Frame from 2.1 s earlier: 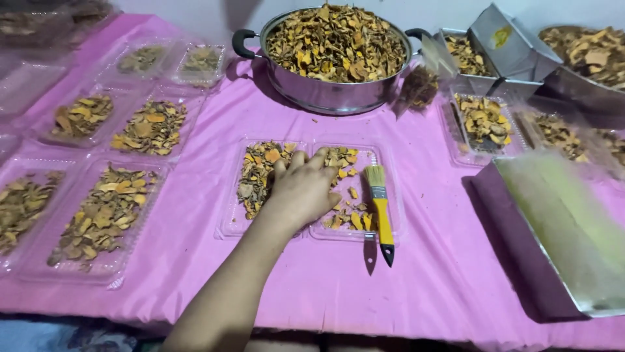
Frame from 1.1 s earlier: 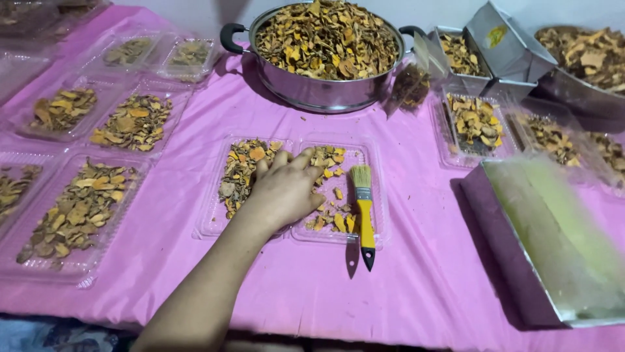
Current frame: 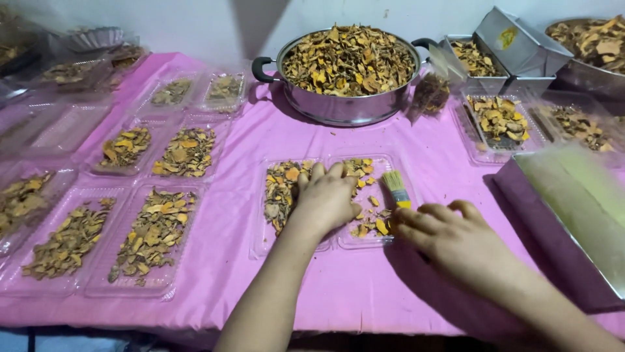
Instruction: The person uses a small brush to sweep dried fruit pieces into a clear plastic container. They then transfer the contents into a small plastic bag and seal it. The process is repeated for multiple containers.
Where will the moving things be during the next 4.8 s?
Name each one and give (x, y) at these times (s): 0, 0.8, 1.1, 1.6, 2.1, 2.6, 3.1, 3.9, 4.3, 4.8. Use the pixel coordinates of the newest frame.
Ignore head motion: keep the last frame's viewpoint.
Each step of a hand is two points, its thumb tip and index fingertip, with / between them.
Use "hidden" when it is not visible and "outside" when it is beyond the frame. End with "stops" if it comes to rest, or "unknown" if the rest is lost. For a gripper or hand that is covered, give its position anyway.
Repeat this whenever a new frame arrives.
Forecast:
yellow-handled paintbrush: (402, 203) (410, 159) (424, 155) (419, 177) (400, 176) (423, 162) (420, 163) (412, 168) (391, 196) (406, 182)
open clear clamshell container of dried fruit: (328, 202) (339, 217) (341, 215) (321, 208) stops
left hand: (361, 211)/(355, 187) (405, 246)/(396, 238) (379, 201)/(381, 199) (354, 157)/(359, 152) (349, 158)/(355, 151) (367, 196)/(355, 170) (372, 222)/(372, 221) (344, 156)/(350, 144) (347, 194)/(346, 181) (350, 233)/(342, 218)
right hand: (409, 252)/(395, 230) (419, 164)/(415, 153) (435, 159)/(433, 157) (441, 154)/(426, 169) (415, 160)/(407, 169) (443, 145)/(437, 152) (441, 149)/(438, 154) (436, 153)/(436, 159) (401, 176)/(397, 181) (418, 165)/(417, 171)

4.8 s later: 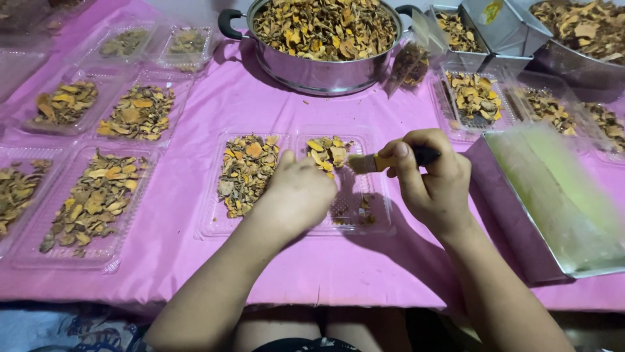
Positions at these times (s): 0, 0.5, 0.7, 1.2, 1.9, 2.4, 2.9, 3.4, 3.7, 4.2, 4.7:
yellow-handled paintbrush: (389, 159) (419, 138) (399, 155) (385, 172) (360, 180) (347, 179) (369, 167) (358, 177) (352, 184) (383, 187) (363, 173)
left hand: (326, 211)/(318, 195) (334, 140)/(341, 138) (326, 125)/(326, 118) (319, 151)/(325, 147) (299, 148)/(303, 143) (303, 152)/(305, 148) (316, 181)/(313, 179) (297, 159)/(292, 160) (300, 156)/(294, 156) (308, 162)/(302, 160) (307, 164)/(305, 162)
right hand: (402, 141)/(400, 148) (468, 137)/(467, 135) (429, 137)/(429, 139) (387, 152)/(390, 157) (373, 163)/(362, 169) (354, 171)/(347, 172) (386, 150)/(382, 158) (382, 150)/(368, 163) (365, 158)/(354, 175) (392, 147)/(384, 162) (378, 148)/(363, 162)

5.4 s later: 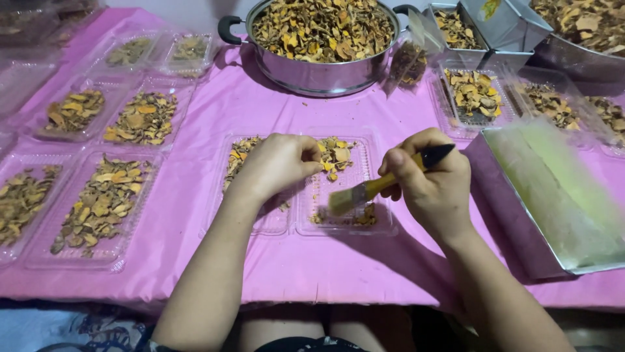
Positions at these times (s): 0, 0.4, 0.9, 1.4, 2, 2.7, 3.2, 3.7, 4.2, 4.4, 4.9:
yellow-handled paintbrush: (385, 182) (364, 188) (356, 197) (368, 185) (379, 195) (430, 165) (442, 163) (443, 163) (440, 161) (444, 155) (397, 176)
left hand: (316, 170)/(315, 164) (316, 172)/(315, 167) (316, 172)/(314, 166) (319, 166)/(317, 162) (316, 166)/(319, 156) (372, 226)/(365, 208) (380, 227)/(383, 221) (372, 230)/(369, 211) (372, 189)/(374, 200) (360, 172)/(372, 170) (342, 167)/(353, 122)
right hand: (390, 149)/(398, 162) (367, 160)/(379, 167) (340, 182)/(357, 178) (372, 165)/(375, 168) (373, 166)/(379, 173) (456, 123)/(443, 137) (468, 120)/(460, 135) (464, 120)/(459, 136) (465, 121)/(459, 134) (487, 124)/(480, 130) (412, 155)/(410, 164)

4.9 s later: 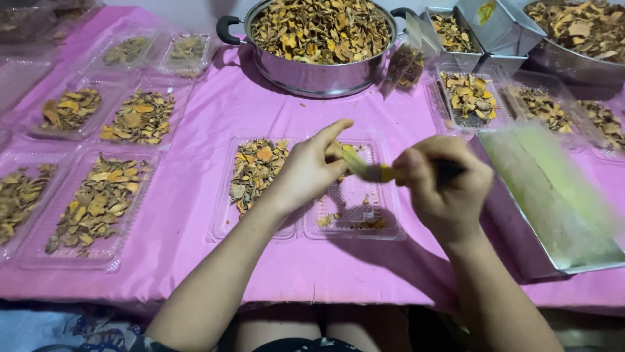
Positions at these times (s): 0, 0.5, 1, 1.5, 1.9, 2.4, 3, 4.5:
yellow-handled paintbrush: (395, 173) (429, 162) (422, 158) (391, 172) (390, 172) (390, 172) (400, 156) (387, 173)
left hand: (341, 165)/(352, 120) (339, 144)/(346, 131) (337, 220)/(338, 202) (339, 212)/(335, 203) (347, 210)/(340, 203) (346, 216)/(339, 207) (336, 134)/(340, 128) (328, 183)/(331, 178)
right hand: (411, 152)/(409, 161) (444, 132)/(444, 143) (427, 130)/(435, 144) (381, 142)/(398, 149) (381, 141)/(398, 149) (377, 144)/(398, 152) (416, 135)/(407, 152) (364, 169)/(384, 170)

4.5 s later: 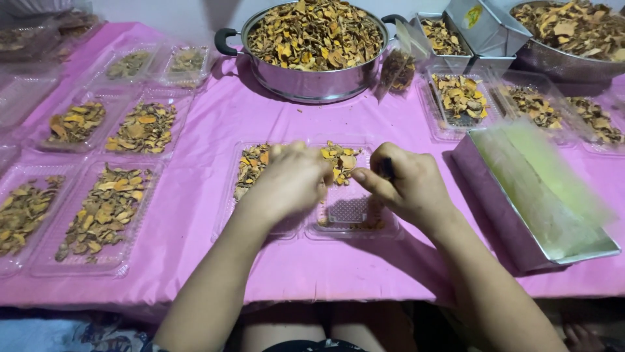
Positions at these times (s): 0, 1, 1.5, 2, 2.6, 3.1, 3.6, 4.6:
yellow-handled paintbrush: (381, 176) (396, 174) (395, 176) (437, 155) (431, 160) (410, 160) (397, 158) (399, 136)
left hand: (324, 187)/(327, 183) (351, 236)/(375, 229) (364, 232)/(370, 234) (359, 168)/(366, 165) (343, 153)/(347, 148) (328, 162)/(338, 159) (258, 145)/(255, 128) (240, 145)/(240, 130)
right hand: (359, 173)/(378, 172) (392, 124)/(386, 157) (392, 124)/(387, 158) (482, 143)/(471, 144) (471, 135)/(441, 156) (428, 128)/(417, 148) (404, 128)/(403, 144) (409, 121)/(408, 126)

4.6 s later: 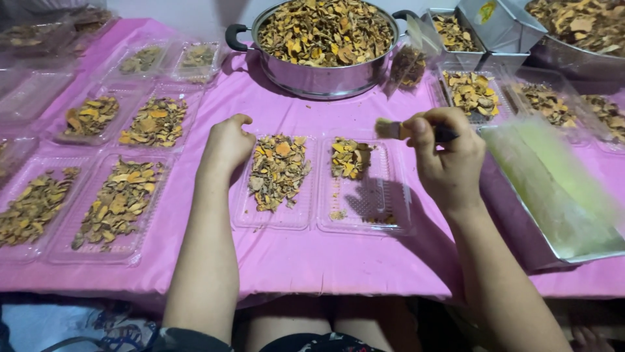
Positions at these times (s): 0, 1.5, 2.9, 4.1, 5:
yellow-handled paintbrush: (411, 130) (398, 199) (398, 199) hidden hidden
small clear plastic bag: hidden hidden (329, 96) (328, 165) (328, 163)
left hand: (249, 137)/(249, 123) (249, 147)/(250, 134) (313, 101)/(315, 104) (344, 146)/(362, 116) (310, 116)/(367, 134)
right hand: (422, 115)/(419, 121) (554, 190)/(565, 172) (382, 174)/(395, 144) (350, 136)/(362, 103) (355, 132)/(362, 118)

